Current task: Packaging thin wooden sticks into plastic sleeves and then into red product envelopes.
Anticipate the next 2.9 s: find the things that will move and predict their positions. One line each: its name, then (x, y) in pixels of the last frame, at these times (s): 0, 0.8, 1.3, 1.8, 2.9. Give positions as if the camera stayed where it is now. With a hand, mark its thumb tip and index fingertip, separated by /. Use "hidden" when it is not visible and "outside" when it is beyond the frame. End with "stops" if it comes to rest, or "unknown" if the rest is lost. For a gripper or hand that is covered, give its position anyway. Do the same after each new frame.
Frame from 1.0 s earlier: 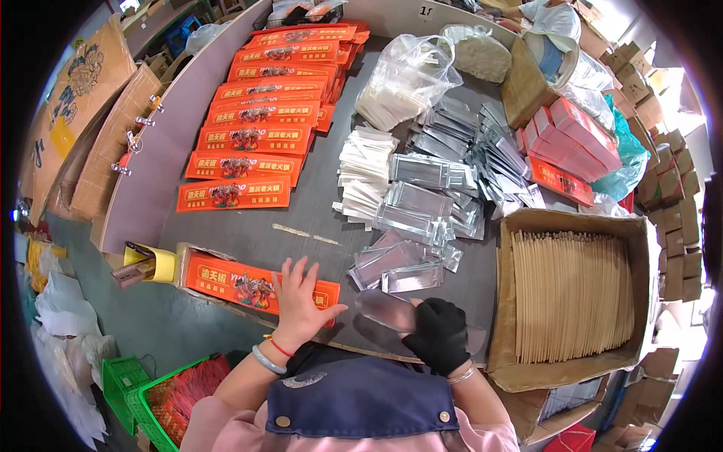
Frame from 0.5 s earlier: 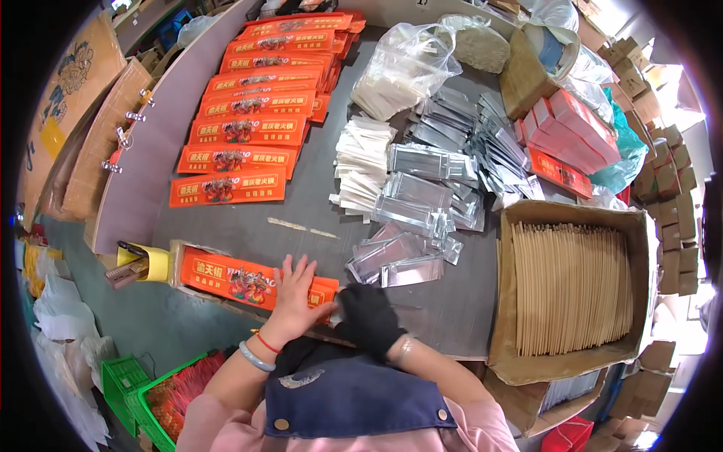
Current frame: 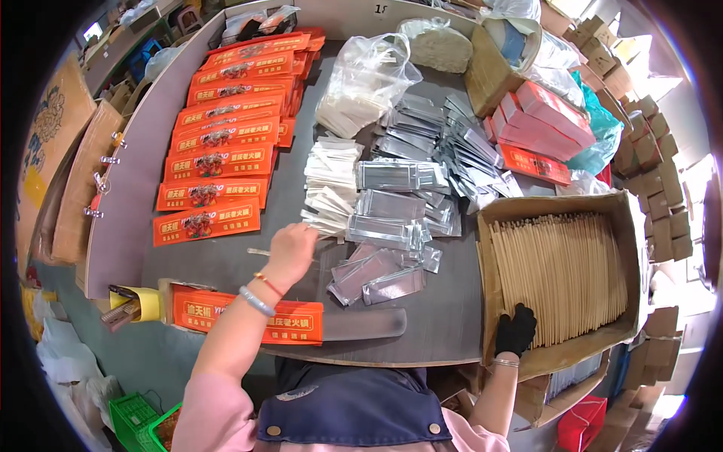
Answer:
red printed envelope: (249, 315) (249, 315) (249, 315) (247, 318) (201, 229)
shiny rounded insertion guide: (356, 324) (356, 324) (356, 324) (356, 324) (378, 322)
pair of wooden chopsticks: hidden (535, 307) (498, 268) (371, 325) hidden
silver plastic sachet: hidden (378, 229) (379, 229) (351, 329) hidden
left hand: (312, 240)/(311, 240) (354, 244)/(354, 221) (355, 244)/(353, 232) (323, 344)/(324, 308) (323, 325)/(292, 287)
right hand: (507, 315)/(516, 310) (518, 309)/(515, 303) (474, 299)/(472, 292) (416, 334)/(411, 321) (391, 342)/(402, 309)

